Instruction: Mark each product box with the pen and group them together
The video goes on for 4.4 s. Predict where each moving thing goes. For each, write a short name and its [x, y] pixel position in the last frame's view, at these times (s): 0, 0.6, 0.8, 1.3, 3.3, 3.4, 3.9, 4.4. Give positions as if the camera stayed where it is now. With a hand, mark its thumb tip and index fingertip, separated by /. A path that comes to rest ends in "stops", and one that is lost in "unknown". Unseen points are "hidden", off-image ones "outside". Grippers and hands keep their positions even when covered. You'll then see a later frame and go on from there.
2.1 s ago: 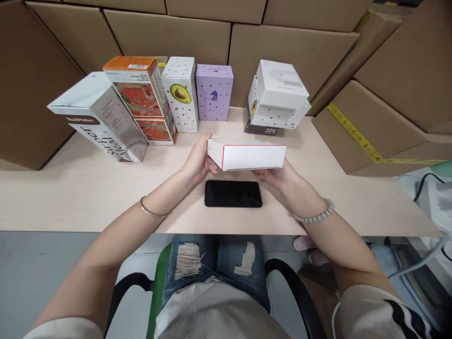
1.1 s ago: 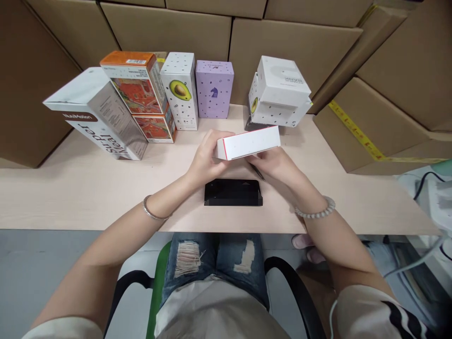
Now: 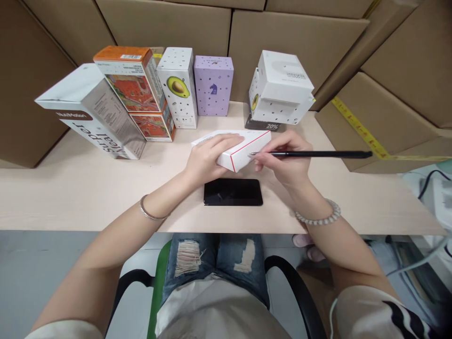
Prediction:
white power bank box with red trim: [237, 149] [236, 150] [238, 145] [225, 132] [213, 133] [225, 129] [231, 136] [227, 120]
black pen: [311, 154] [310, 167] [316, 161] [233, 168] [224, 152] stops
black smartphone: [233, 192] [233, 192] [233, 192] [233, 192] [249, 141] [237, 173] [227, 194] [227, 193]
left hand: [239, 162]/[244, 142] [236, 160]/[244, 143] [236, 159]/[235, 136] [222, 142]/[218, 124] [224, 139]/[217, 125] [223, 140]/[217, 125] [228, 151]/[234, 135] [228, 154]/[238, 139]
right hand: [254, 149]/[266, 153] [248, 152]/[260, 162] [249, 153]/[263, 158] [256, 164]/[249, 167] [250, 180]/[254, 131] [248, 195]/[233, 158] [240, 204]/[221, 182] [239, 165]/[232, 164]

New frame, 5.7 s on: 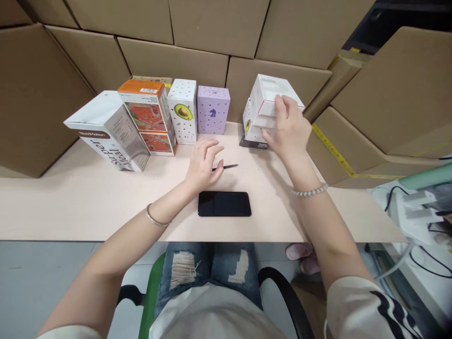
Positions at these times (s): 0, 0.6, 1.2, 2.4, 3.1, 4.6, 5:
purple patterned box: [213, 109] [213, 109] [213, 109] [207, 114] [225, 152] [248, 159] [248, 155]
left hand: [220, 160]/[223, 150] [220, 161]/[224, 150] [220, 160]/[223, 152] [219, 161]/[223, 153] [190, 130]/[210, 138] [219, 161]/[215, 132] [208, 142]/[216, 136]
right hand: [266, 127]/[273, 97] [268, 126]/[273, 96] [219, 121]/[221, 95] [209, 128]/[212, 97] [235, 175]/[235, 166] [256, 166]/[273, 134] [242, 179]/[267, 139]

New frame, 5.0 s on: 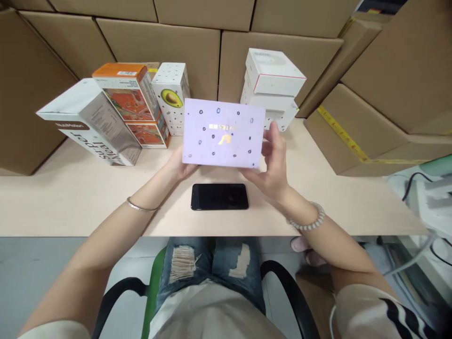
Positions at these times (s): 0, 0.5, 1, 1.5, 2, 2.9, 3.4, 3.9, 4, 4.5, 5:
black pen: hidden hidden hidden hidden [225, 170] [236, 196] [261, 209] [266, 197] [268, 196] [271, 195] [222, 175]
purple patterned box: [223, 134] [237, 142] [209, 140] [208, 134] [209, 134] [223, 144] [229, 152] [231, 153] [231, 153] [230, 152] [211, 135]
left hand: [198, 130]/[207, 124] [213, 137]/[232, 136] [187, 123]/[205, 125] [182, 126]/[202, 130] [182, 128]/[199, 131] [195, 131]/[215, 137] [202, 136]/[219, 143] [206, 137]/[223, 149] [206, 137]/[223, 149] [204, 135]/[221, 146] [185, 124]/[205, 131]

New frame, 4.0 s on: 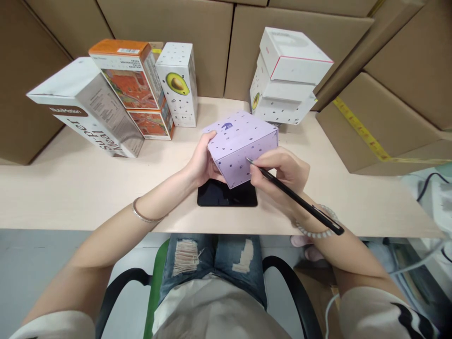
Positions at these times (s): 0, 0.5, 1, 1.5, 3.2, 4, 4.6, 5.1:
black pen: [295, 197] [298, 196] [230, 169] [228, 164] stops
black smartphone: [227, 194] [227, 194] [227, 194] [226, 193] [245, 159] [224, 194] stops
purple patterned box: [241, 147] [239, 145] [217, 128] [215, 127] hidden hidden [240, 125] [271, 131]
left hand: [215, 128]/[232, 142] [213, 126]/[229, 138] [192, 113]/[212, 122] [190, 110]/[211, 118] unknown
right hand: [252, 166]/[254, 170] [252, 167]/[254, 170] [254, 164]/[246, 164] [234, 210]/[228, 182] [240, 189]/[253, 144] [239, 178]/[255, 183] [243, 147]/[261, 109] [238, 145]/[242, 122]

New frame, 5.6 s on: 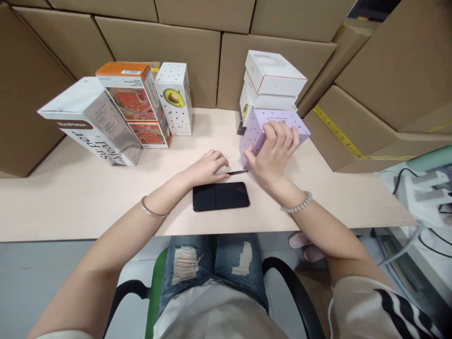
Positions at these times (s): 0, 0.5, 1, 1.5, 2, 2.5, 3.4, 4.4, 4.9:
purple patterned box: [273, 137] [287, 134] stops
white avocado Super Meal box: [174, 98] [174, 98] [174, 98] [198, 100] [237, 110] [226, 152] [212, 133] [230, 122] [229, 106]
left hand: [229, 177]/[228, 168] [221, 166]/[224, 166] [225, 167]/[227, 162] [213, 153]/[214, 152] [192, 124]/[187, 118] [207, 142]/[214, 128] [178, 116]/[196, 107] [181, 113]/[202, 120] [210, 147]/[187, 104]
right hand: [252, 146]/[257, 123] [268, 139]/[277, 120] [181, 117]/[170, 84] [198, 102]/[217, 87] [237, 124]/[255, 81] [251, 148]/[265, 107] [242, 153]/[234, 132] [263, 128]/[238, 125] [272, 124]/[238, 132]

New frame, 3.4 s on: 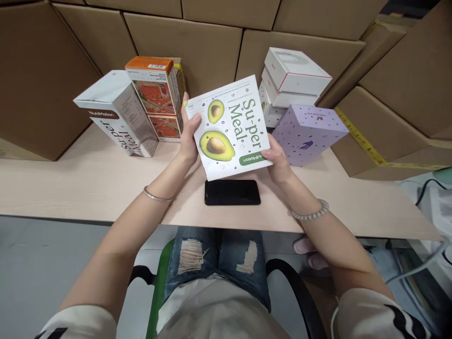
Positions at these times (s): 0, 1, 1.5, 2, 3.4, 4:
black pen: [236, 164] [236, 164] [236, 164] [236, 164] [283, 170] [254, 130]
white avocado Super Meal box: [229, 128] [247, 118] [249, 102] [230, 107] [226, 117] [232, 116]
left hand: [199, 109]/[215, 103] [201, 107]/[219, 115] [227, 142]/[207, 99] [202, 105]/[209, 115] [210, 115]/[203, 126] [207, 115]/[204, 127]
right hand: [259, 149]/[250, 129] [283, 125]/[254, 122] [293, 121]/[254, 129] [260, 136]/[247, 123] [253, 162]/[251, 162] [224, 106]/[226, 115]

